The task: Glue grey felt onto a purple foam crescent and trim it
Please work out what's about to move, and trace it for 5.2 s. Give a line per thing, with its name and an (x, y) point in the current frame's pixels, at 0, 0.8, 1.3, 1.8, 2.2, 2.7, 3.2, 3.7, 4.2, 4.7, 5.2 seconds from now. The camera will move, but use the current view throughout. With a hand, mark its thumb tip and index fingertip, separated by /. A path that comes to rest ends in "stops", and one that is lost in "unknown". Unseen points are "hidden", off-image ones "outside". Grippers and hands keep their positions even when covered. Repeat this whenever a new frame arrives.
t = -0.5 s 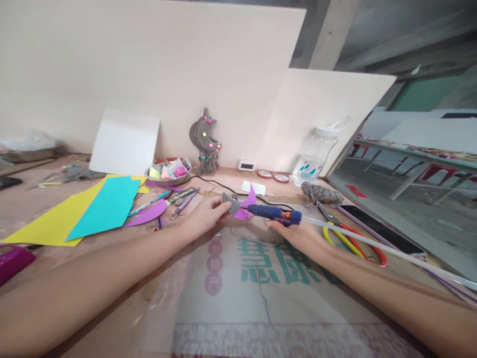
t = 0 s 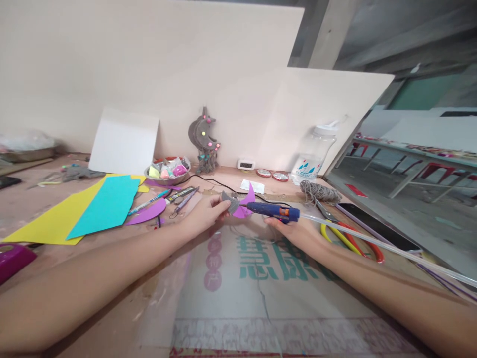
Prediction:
blue hot glue gun: (275, 211) (276, 210) (276, 210) (275, 210) (286, 199) (280, 206) (287, 194) (270, 168) (262, 175) stops
left hand: (232, 201)/(226, 213) (233, 202)/(226, 214) (233, 203)/(226, 214) (233, 203)/(226, 215) (232, 201)/(226, 214) (231, 201)/(226, 214) (232, 201)/(225, 213) (233, 203)/(226, 215) (232, 201)/(226, 213) (230, 198)/(228, 213) (232, 208)/(233, 197)
right hand: (264, 216)/(266, 218) (265, 214)/(268, 219) (266, 214)/(268, 219) (265, 215)/(269, 218) (275, 204)/(279, 223) (270, 213)/(277, 228) (279, 199)/(280, 215) (265, 175)/(270, 174) (265, 182)/(269, 182) (238, 240)/(237, 232) (243, 232)/(238, 235)

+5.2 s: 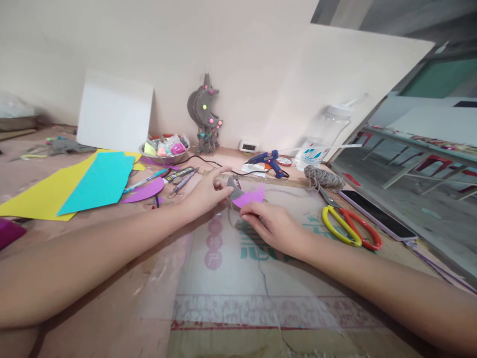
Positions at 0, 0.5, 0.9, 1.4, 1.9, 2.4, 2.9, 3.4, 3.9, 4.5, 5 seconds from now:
purple foam crescent with grey tip: (245, 198) (252, 204) (253, 207) (255, 207) (256, 208) (256, 210) (255, 210) (251, 214) (256, 216) (258, 215) (258, 219)
left hand: (235, 189)/(237, 178) (245, 211)/(244, 196) (246, 208)/(244, 200) (245, 209)/(242, 205) (243, 212)/(243, 208) (243, 212)/(243, 209) (242, 205)/(241, 206) (238, 199)/(241, 196) stops
right hand: (246, 214)/(241, 217) (263, 187)/(262, 193) (262, 184)/(265, 193) (265, 189)/(270, 195) (269, 193)/(268, 190) (263, 200)/(259, 199) (264, 200)/(258, 201) (260, 204)/(260, 207) (271, 187)/(272, 189) (258, 190)/(249, 188) (252, 204)/(247, 201)

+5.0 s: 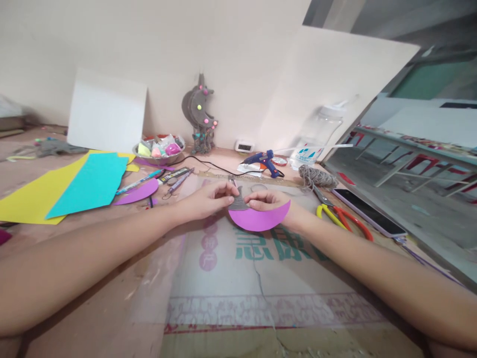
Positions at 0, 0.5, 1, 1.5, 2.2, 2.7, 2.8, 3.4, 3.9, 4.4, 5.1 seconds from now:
purple foam crescent with grey tip: (253, 219) (256, 222) (255, 221) (250, 221) (247, 228) (247, 227) (247, 228) (246, 226) (247, 222) stops
left hand: (236, 201)/(238, 197) (243, 201)/(239, 199) (242, 210)/(241, 201) (230, 187)/(229, 194) (243, 204)/(232, 207) (241, 201)/(242, 197) (240, 200)/(243, 198) (223, 180)/(222, 188) (240, 197)/(226, 208) (242, 193)/(228, 207) (239, 195)/(233, 203)
right hand: (247, 205)/(242, 202) (245, 202)/(248, 208) (246, 199)/(248, 205) (245, 201)/(248, 209) (241, 207)/(250, 217) (243, 205)/(248, 215) (243, 205)/(247, 215) (243, 204)/(250, 215) (244, 204)/(246, 210) (245, 204)/(245, 208) (246, 201)/(251, 210)

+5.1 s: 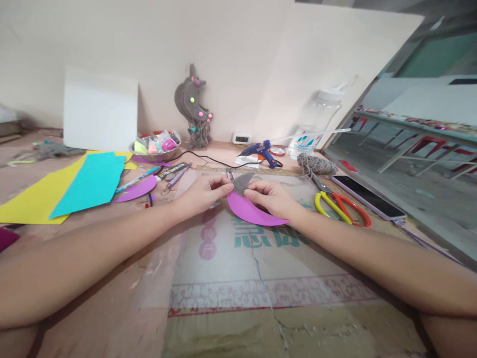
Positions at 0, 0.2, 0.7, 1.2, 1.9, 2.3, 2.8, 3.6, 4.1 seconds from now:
left hand: (236, 186)/(231, 195) (237, 186)/(230, 195) (236, 184)/(224, 197) (238, 188)/(226, 198) (240, 183)/(225, 195) (241, 183)/(226, 195) (239, 180)/(225, 194) (234, 175)/(226, 192) (233, 182)/(226, 193)

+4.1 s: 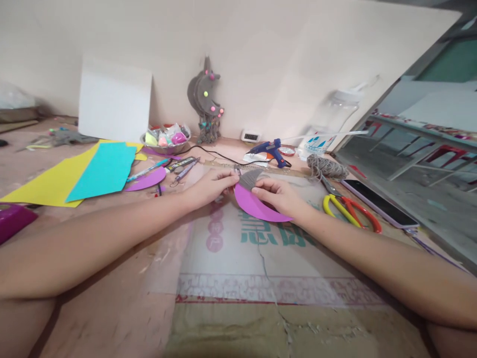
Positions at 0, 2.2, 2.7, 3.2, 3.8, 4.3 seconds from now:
purple foam crescent with grey tip: (251, 203) (261, 204) stops
small metal thread snips: (237, 171) (286, 139) (269, 192) (265, 193) stops
left hand: (243, 179)/(235, 189) (250, 195)/(243, 201) stops
right hand: (251, 190)/(253, 195) (288, 154)/(280, 141) (272, 197)/(266, 187) stops

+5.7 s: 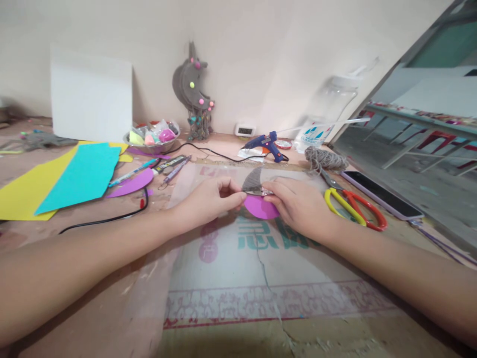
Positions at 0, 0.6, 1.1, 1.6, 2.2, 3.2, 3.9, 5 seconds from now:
small metal thread snips: (262, 192) (262, 191) (258, 193) (258, 192) (258, 192) (276, 197) (273, 204) (287, 194)
left hand: (247, 198)/(240, 202) (245, 196)/(239, 202) (243, 197)/(239, 203) (243, 197)/(239, 203) (242, 197)/(239, 202) (245, 191)/(239, 196) stops
right hand: (267, 196)/(261, 187) (267, 196)/(261, 187) (266, 197)/(262, 189) (266, 197)/(262, 189) (265, 198)/(262, 189) (278, 199)/(266, 196) (275, 203)/(263, 204) (267, 196)/(265, 187)

